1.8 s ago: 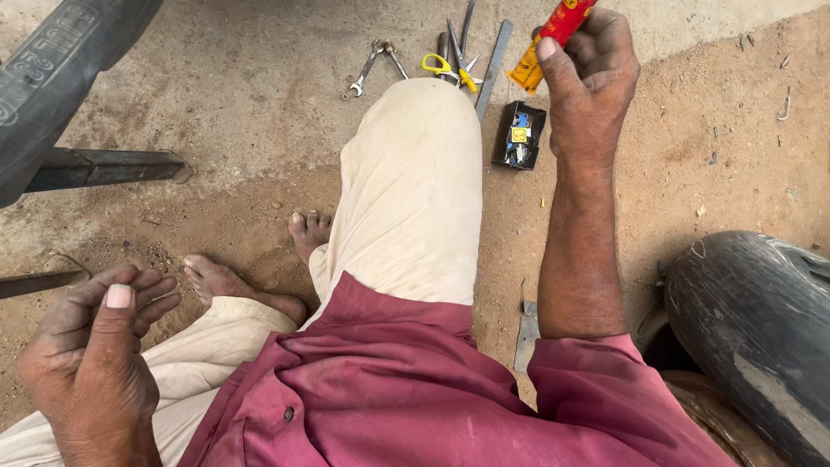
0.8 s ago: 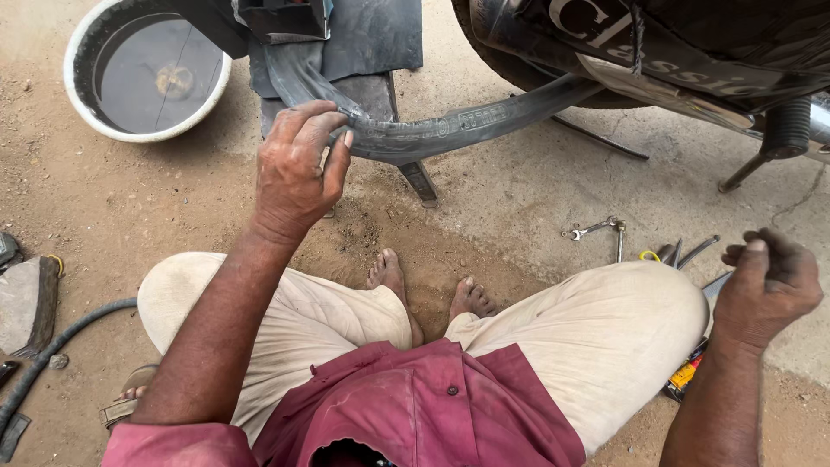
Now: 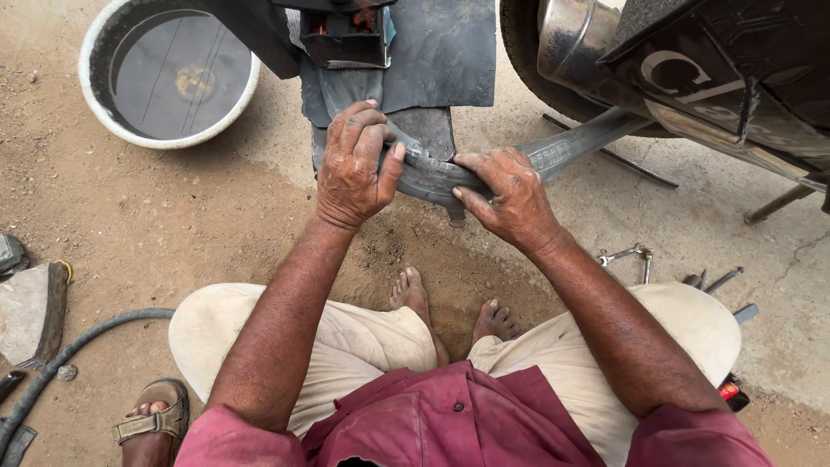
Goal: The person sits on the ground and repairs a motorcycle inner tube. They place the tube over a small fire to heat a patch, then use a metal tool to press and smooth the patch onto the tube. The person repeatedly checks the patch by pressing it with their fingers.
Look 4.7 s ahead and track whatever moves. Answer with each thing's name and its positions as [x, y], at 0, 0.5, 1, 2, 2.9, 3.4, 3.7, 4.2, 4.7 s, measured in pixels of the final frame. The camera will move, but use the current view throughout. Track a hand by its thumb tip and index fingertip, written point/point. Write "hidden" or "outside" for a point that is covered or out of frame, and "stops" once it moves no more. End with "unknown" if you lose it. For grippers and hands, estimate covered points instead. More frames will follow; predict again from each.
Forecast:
left hand: [401, 144]/[391, 136] [394, 137]/[384, 139] [411, 130]/[395, 122] [411, 125]/[402, 115] stops
right hand: [456, 194]/[461, 159] [448, 197]/[449, 184] [455, 195]/[451, 179] stops

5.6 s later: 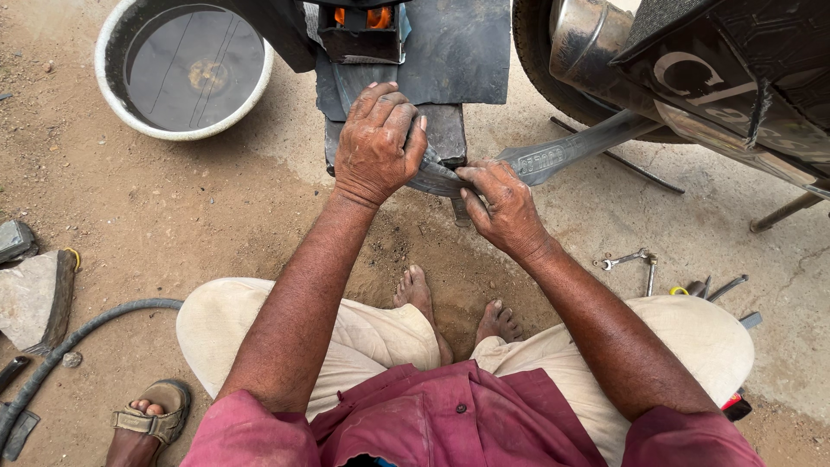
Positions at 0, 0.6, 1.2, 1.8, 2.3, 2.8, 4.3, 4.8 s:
right hand: [463, 194]/[460, 172] [463, 194]/[460, 172] [463, 193]/[460, 172] [463, 193]/[460, 172] [464, 192]/[461, 171] [465, 192]/[460, 172] [471, 182]/[461, 171] [468, 173]/[465, 163]

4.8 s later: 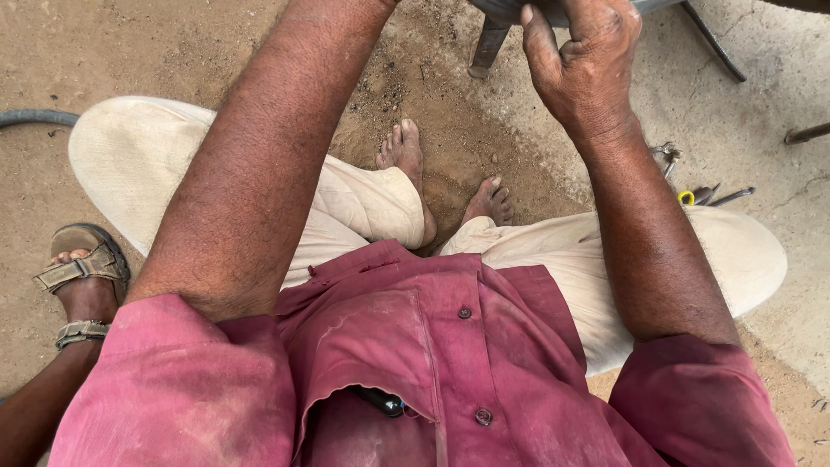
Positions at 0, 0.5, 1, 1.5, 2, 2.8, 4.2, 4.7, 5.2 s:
grey rubber inner tube: [516, 9] [489, 13] [493, 12] outside [495, 23] [479, 20] [503, 19] [501, 16] [495, 22]
small dark metal stool: [489, 45] [489, 45] [489, 45] [489, 45] [489, 45] [489, 45] outside outside outside
right hand: [537, 17]/outside [499, 29]/outside [506, 33]/outside [488, 31]/outside [536, 22]/outside [514, 1]/outside outside outside outside

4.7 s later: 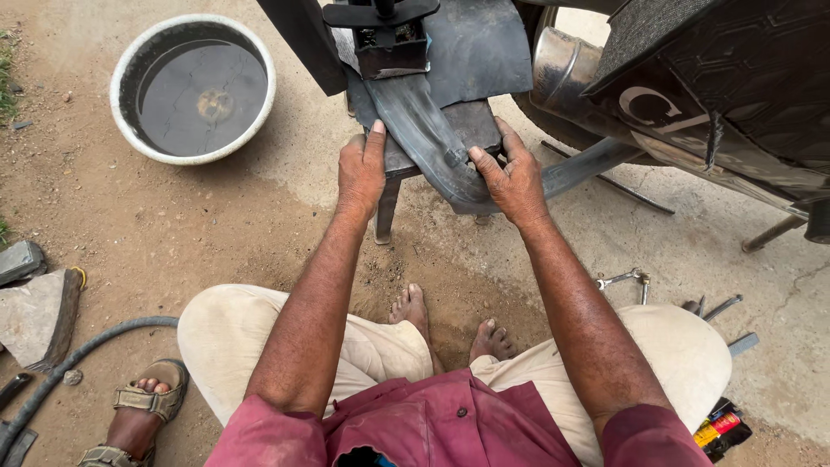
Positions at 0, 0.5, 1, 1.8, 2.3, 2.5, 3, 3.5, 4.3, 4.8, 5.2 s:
grey rubber inner tube: [464, 188] [460, 192] [440, 180] [446, 183] [451, 189] [449, 184] [443, 184] stops
small dark metal stool: [431, 140] [431, 146] [472, 132] stops
left hand: [379, 126]/[382, 156] [375, 123]/[349, 109] [456, 104]/[448, 93] [467, 106]/[451, 99] [458, 106]/[446, 99] [456, 104]/[444, 99] [451, 108]/[441, 101] [453, 108]/[441, 98] [452, 110]/[441, 100] [447, 103]/[436, 89] [449, 104]/[438, 93]
right hand: [468, 153]/[495, 121] [466, 161]/[490, 131] [450, 194]/[460, 157] [454, 184]/[462, 162] [467, 204]/[451, 151] [467, 210]/[448, 149] [466, 209]/[442, 146] [454, 210]/[442, 150] [455, 212]/[440, 150] [453, 204]/[440, 146] [451, 205]/[443, 146]

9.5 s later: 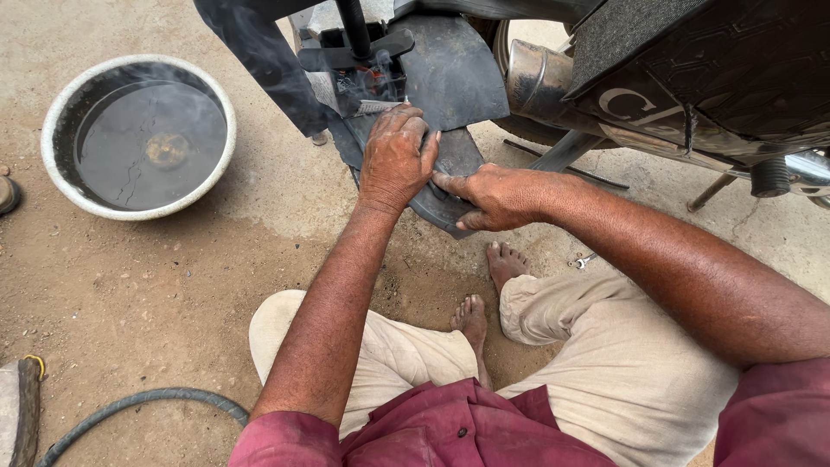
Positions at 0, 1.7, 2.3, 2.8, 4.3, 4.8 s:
left hand: [436, 134]/[422, 129] outside [439, 148]/[448, 118] [438, 158]/[441, 143] stops
right hand: [463, 230]/[438, 173] [454, 239]/[430, 179] [461, 233]/[448, 195] stops

